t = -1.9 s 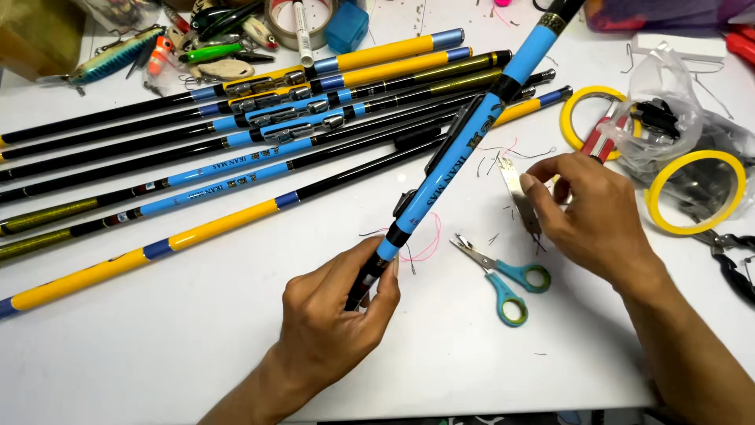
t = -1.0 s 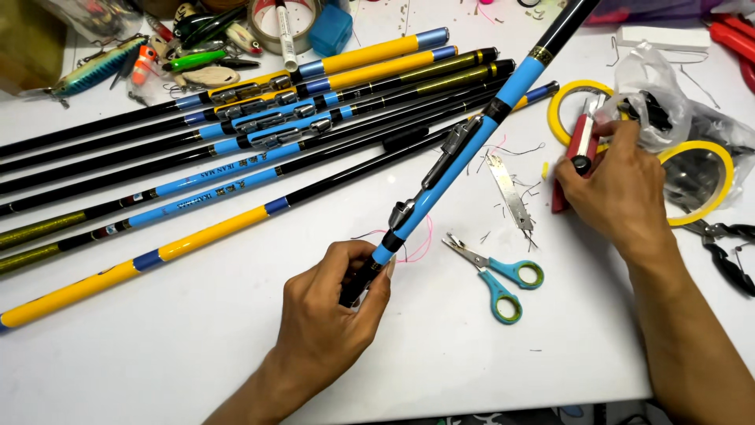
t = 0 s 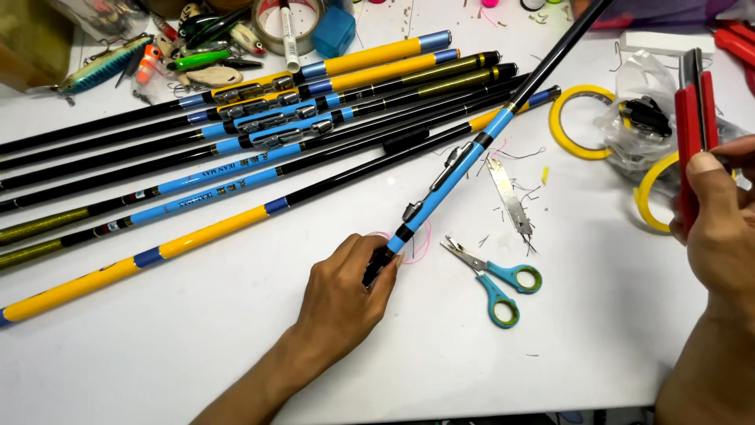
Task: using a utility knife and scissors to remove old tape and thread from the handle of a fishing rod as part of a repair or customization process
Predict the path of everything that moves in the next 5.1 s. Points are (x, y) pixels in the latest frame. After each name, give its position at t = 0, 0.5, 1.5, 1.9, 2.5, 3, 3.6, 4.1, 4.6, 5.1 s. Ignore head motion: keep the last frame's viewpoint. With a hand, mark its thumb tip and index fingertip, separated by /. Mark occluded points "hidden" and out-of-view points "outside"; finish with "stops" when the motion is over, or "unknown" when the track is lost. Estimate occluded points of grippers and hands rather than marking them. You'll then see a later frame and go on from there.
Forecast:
blue and black fishing rod: (449, 183) (460, 218) (460, 228) (491, 209) (491, 209) (491, 209) (434, 237) (455, 228) (489, 189) (504, 197)
red utility knife: (697, 136) (746, 135) (505, 192) (396, 241) (401, 247) (430, 227) (499, 207) (560, 223) (512, 249) (476, 262)
left hand: (393, 259)/(388, 241) (392, 288)/(390, 274) (393, 290)/(373, 266) (394, 237)/(428, 207) (367, 237)/(427, 306) (439, 287)/(440, 261) (416, 277)/(405, 250) (381, 286)/(376, 273) (423, 290)/(420, 262) (427, 295)/(427, 268)
right hand: (701, 154)/(715, 148) (740, 164)/(739, 157) (507, 217)/(522, 199) (424, 274)/(442, 241) (403, 261)/(404, 231) (440, 222)/(451, 198) (523, 157)/(508, 143) (580, 185)/(537, 183) (519, 259)/(487, 250) (479, 274)/(470, 286)

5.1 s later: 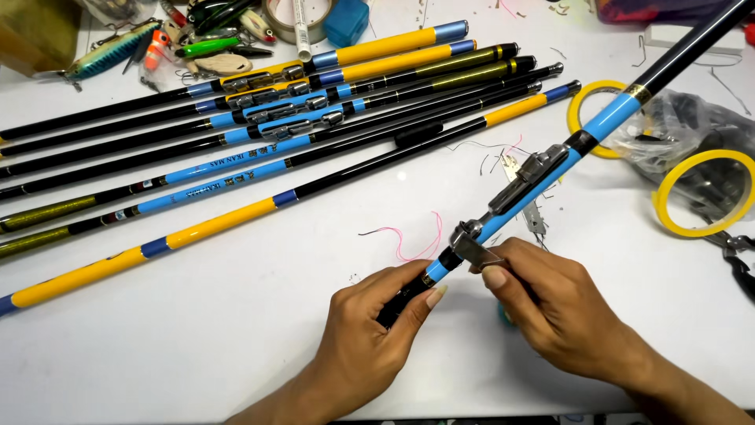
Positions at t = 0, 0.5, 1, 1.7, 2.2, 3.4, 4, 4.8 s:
left hand: (438, 295)/(438, 267) (438, 298)/(440, 269) (440, 298)/(449, 281) (442, 297)/(446, 276) (444, 299)/(458, 285) (441, 299)/(455, 332) (437, 295)/(465, 310) (451, 303)/(450, 281)
right hand: (491, 274)/(480, 286) (495, 277)/(480, 283) (495, 277)/(499, 298) (494, 277)/(498, 295) (495, 282)/(491, 293) (495, 281)/(490, 295) (494, 283)/(495, 299) (492, 279)/(484, 284)

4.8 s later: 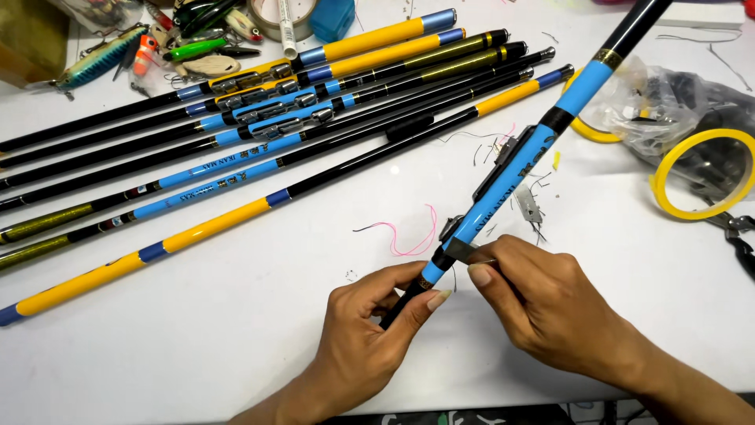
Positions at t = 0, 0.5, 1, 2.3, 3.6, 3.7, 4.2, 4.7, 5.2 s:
blue and black fishing rod: (503, 187) (496, 185) (497, 190) (482, 181) (487, 184) stops
red utility knife: (478, 259) (498, 258) (474, 263) (468, 269) (472, 268) (471, 270) (472, 270) (474, 280) (474, 276)
left hand: (441, 298)/(441, 276) (444, 315)/(427, 288) (442, 307)/(437, 285) (428, 304)/(445, 282) (439, 303)/(438, 274) (439, 303)/(438, 274) (443, 305)/(435, 273) (435, 317)/(430, 294) (437, 316)/(434, 294)
right hand: (482, 272)/(476, 278) (504, 271)/(479, 273) (476, 275)/(462, 270) (472, 269)/(464, 253) (468, 269)/(467, 268) (467, 270)/(469, 269) (468, 271)/(469, 265) (469, 279)/(468, 263) (467, 278)/(464, 269)

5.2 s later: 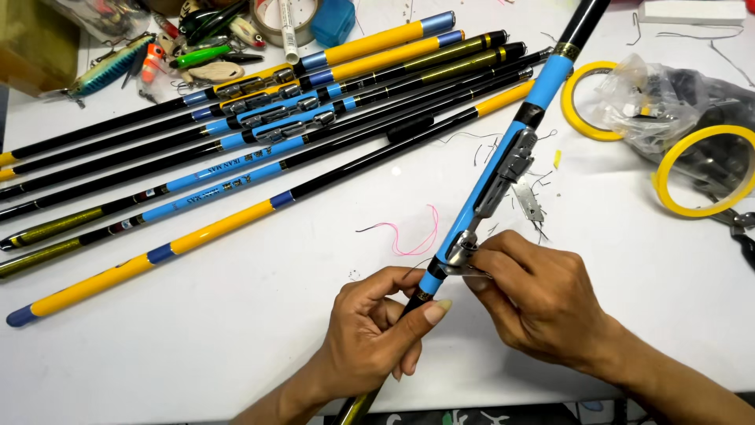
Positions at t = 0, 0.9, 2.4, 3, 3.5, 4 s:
left hand: (438, 313)/(435, 291) (435, 310)/(437, 280) (421, 298)/(455, 287) (425, 297)/(457, 290) (417, 295)/(458, 298) (420, 296)/(455, 290)

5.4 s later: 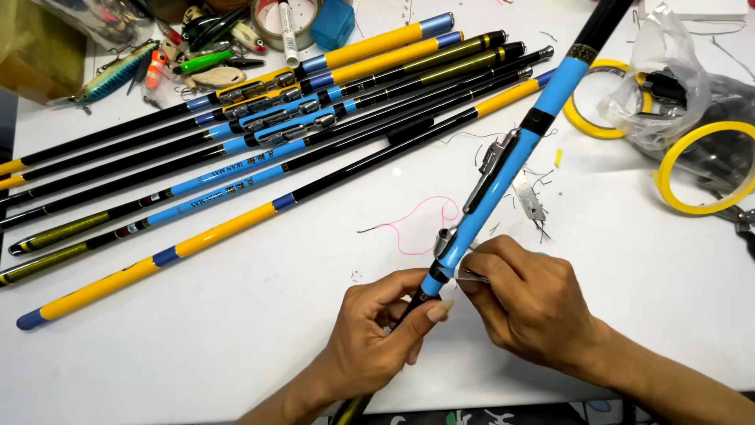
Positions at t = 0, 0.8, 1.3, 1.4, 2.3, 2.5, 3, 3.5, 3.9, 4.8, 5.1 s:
blue and black fishing rod: (493, 191) (492, 189) (457, 164) (454, 167) (494, 168) (487, 167) (485, 174) (495, 179) (495, 181) (503, 184) (506, 186)
red utility knife: (473, 277) (489, 270) (579, 175) (570, 186) (600, 237) (538, 272) (500, 291) stops
left hand: (439, 309)/(449, 291) (442, 304)/(436, 275) (405, 279)/(390, 254) (400, 281)/(401, 251) (436, 252)/(418, 251) (416, 250)/(425, 256) (408, 266)/(423, 274) (417, 273)/(430, 271) (417, 275)/(429, 272) stops
right hand: (463, 274)/(466, 267) (478, 267)/(483, 261) (566, 175)/(575, 196) (552, 185)/(569, 193) (595, 242)/(563, 224) (521, 278)/(528, 281) (482, 305)/(489, 301) (472, 302)/(475, 290) stops

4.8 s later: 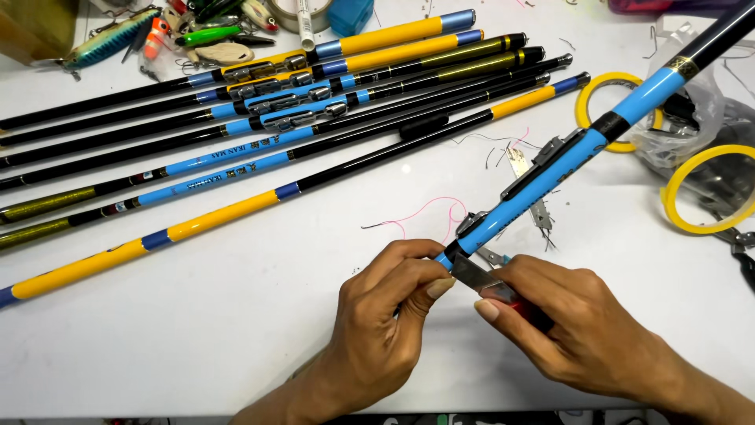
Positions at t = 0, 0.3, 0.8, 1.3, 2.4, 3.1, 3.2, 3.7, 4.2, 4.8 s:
blue and black fishing rod: (534, 188) (536, 191) (540, 193) (543, 195) (545, 200) (549, 203) (554, 208) (532, 198) (531, 180) (552, 207)
red utility knife: (510, 299) (512, 299) (514, 299) (516, 301) (518, 302) (579, 290) (589, 288) (626, 261) (624, 258) (652, 275)
left hand: (436, 277)/(447, 278) (439, 278)/(449, 279) (441, 280)/(451, 283) (441, 281)/(454, 282) (443, 283)/(455, 287) (435, 274)/(445, 279) (419, 256)/(431, 266) (396, 226)/(407, 193) (446, 279)/(437, 238) (453, 295)/(453, 270)
right hand: (484, 309)/(490, 298) (487, 309)/(489, 298) (491, 308)/(491, 297) (492, 310)/(494, 297) (497, 313)/(499, 291) (548, 297)/(552, 293) (561, 298)/(561, 285) (585, 269)/(612, 245) (582, 251)/(596, 224) (476, 281)/(447, 248)

